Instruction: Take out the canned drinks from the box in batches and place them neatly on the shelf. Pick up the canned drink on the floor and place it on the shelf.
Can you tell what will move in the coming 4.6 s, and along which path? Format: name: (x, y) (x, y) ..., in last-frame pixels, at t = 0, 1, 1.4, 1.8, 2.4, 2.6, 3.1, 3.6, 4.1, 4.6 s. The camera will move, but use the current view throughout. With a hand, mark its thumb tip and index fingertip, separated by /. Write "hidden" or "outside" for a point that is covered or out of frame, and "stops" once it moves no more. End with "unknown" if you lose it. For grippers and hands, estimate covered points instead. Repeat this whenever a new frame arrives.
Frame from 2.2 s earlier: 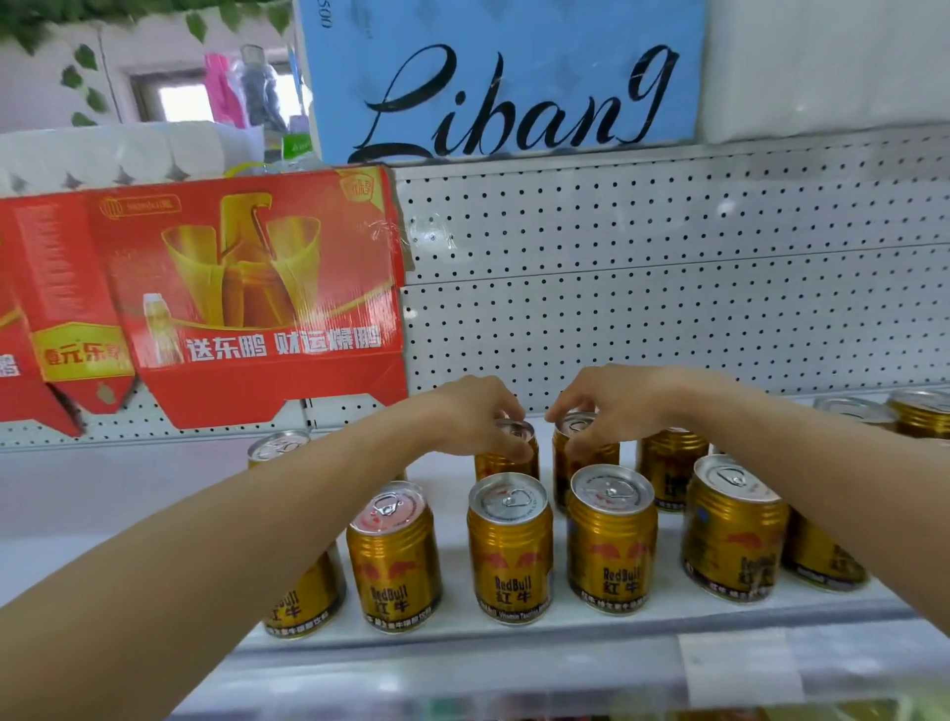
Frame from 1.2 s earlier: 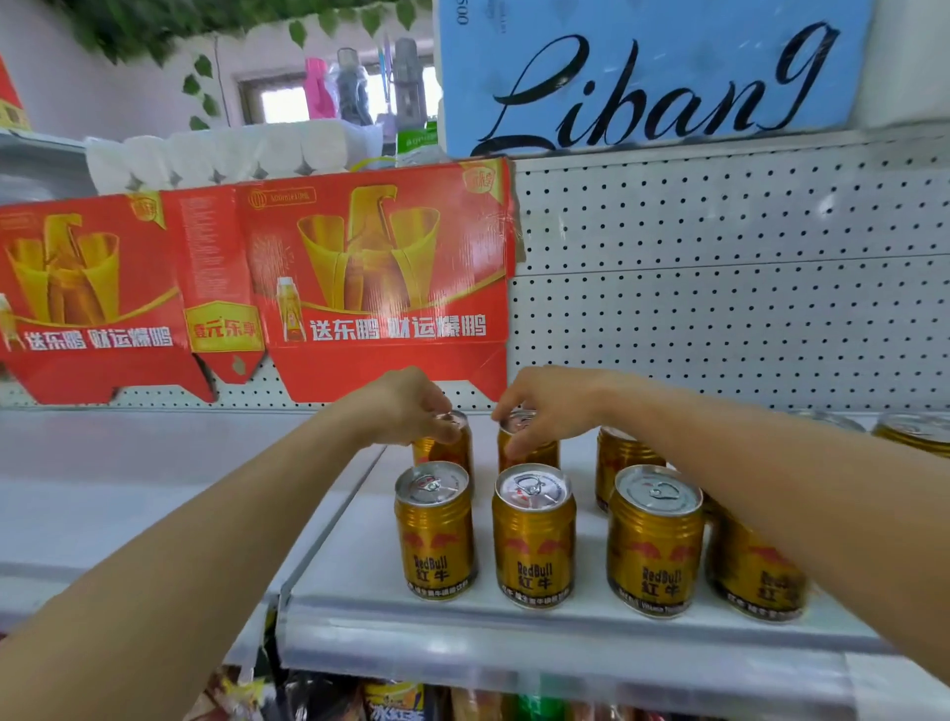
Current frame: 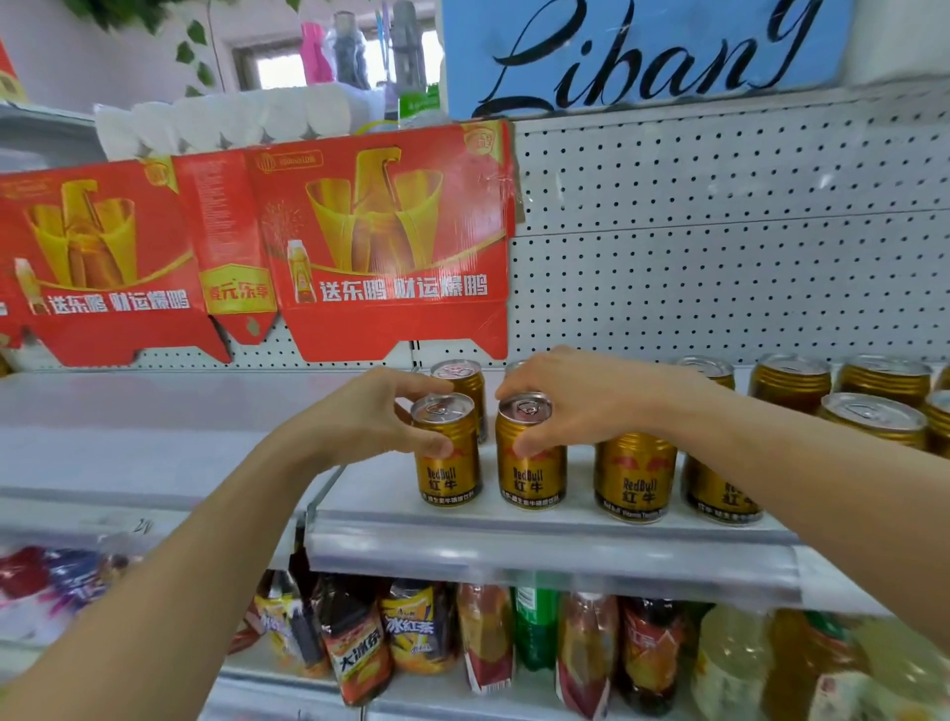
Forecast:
gold Red Bull can: (635, 471) (635, 471) (647, 456) stops
gold Red Bull can: (723, 485) (727, 461) (732, 460) stops
left hand: (457, 448)/(462, 385) (648, 466)/(629, 360) (700, 444)/(670, 394) (696, 442)/(673, 384) outside/(722, 691) outside outside outside outside outside
right hand: (507, 444)/(489, 393) (703, 463)/(671, 367) (735, 468)/(703, 379) (741, 464)/(710, 381) outside/(845, 674) outside outside outside outside outside

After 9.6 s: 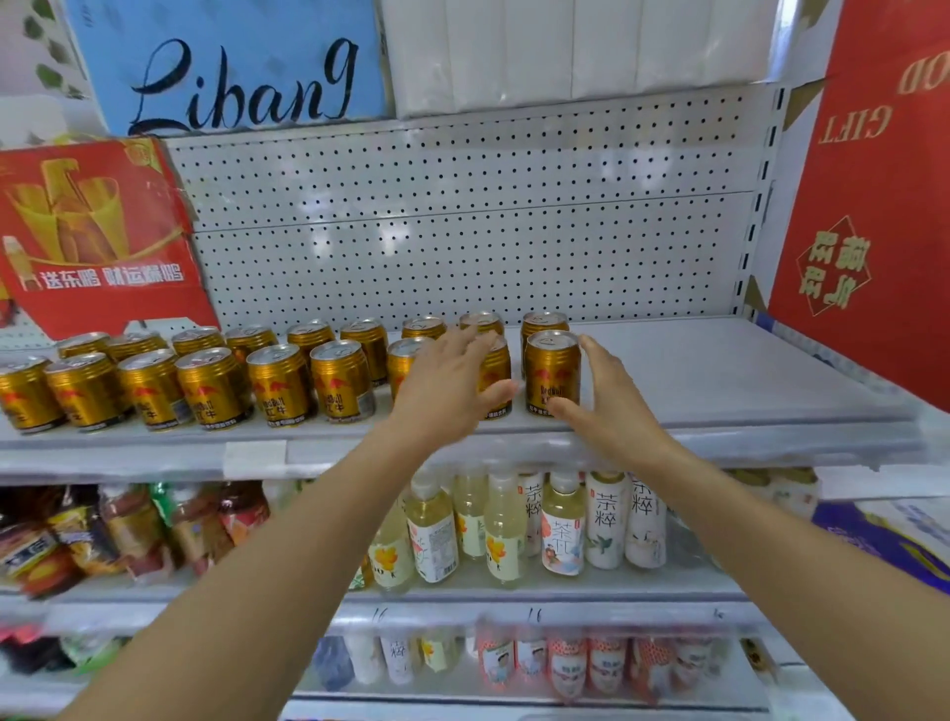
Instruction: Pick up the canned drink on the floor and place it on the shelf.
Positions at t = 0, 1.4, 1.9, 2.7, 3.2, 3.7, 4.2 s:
gold Red Bull can: hidden outside outside outside outside outside (564, 492)
gold Red Bull can: hidden outside outside outside outside outside (681, 409)
left hand: (516, 379)/(492, 326) outside outside outside outside outside/(487, 685) (598, 443)/(553, 426)
right hand: (547, 398)/(578, 330) outside outside outside outside outside/(585, 664) (668, 389)/(659, 346)

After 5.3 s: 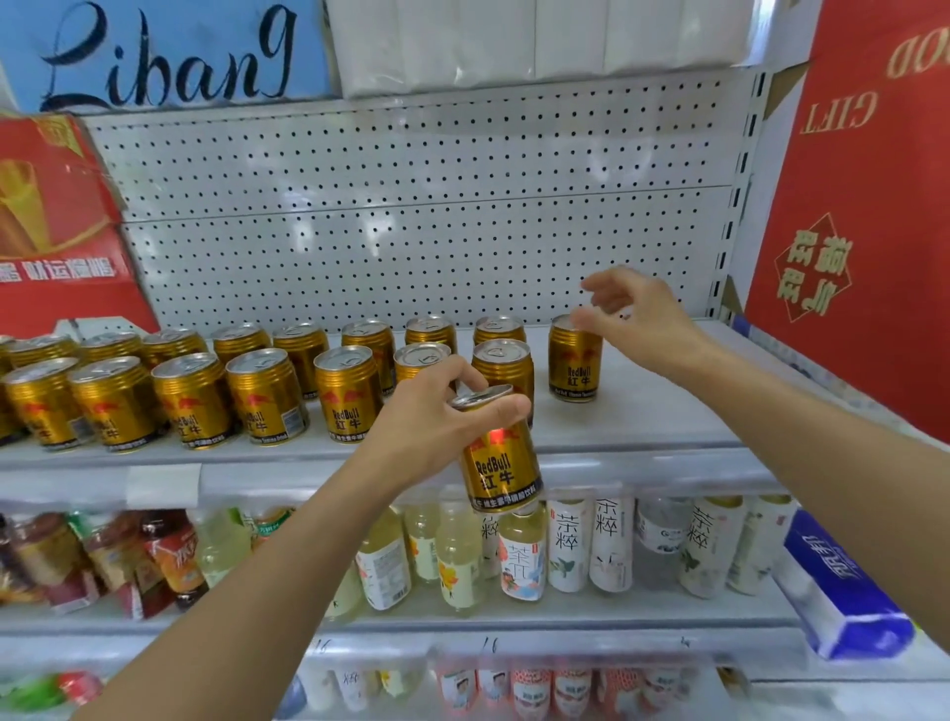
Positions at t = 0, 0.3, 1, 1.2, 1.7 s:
gold Red Bull can: (503, 372) (503, 372) (503, 392) stops
gold Red Bull can: (497, 450) (550, 443) (582, 386) stops
left hand: (529, 399)/(491, 391) (581, 378)/(529, 366) (525, 369)/(518, 326) (527, 366)/(514, 328) (533, 367)/(512, 337)
right hand: (567, 312)/(580, 282) (530, 440)/(534, 400) (569, 392)/(585, 343) (576, 395)/(585, 347) (578, 393)/(590, 346)

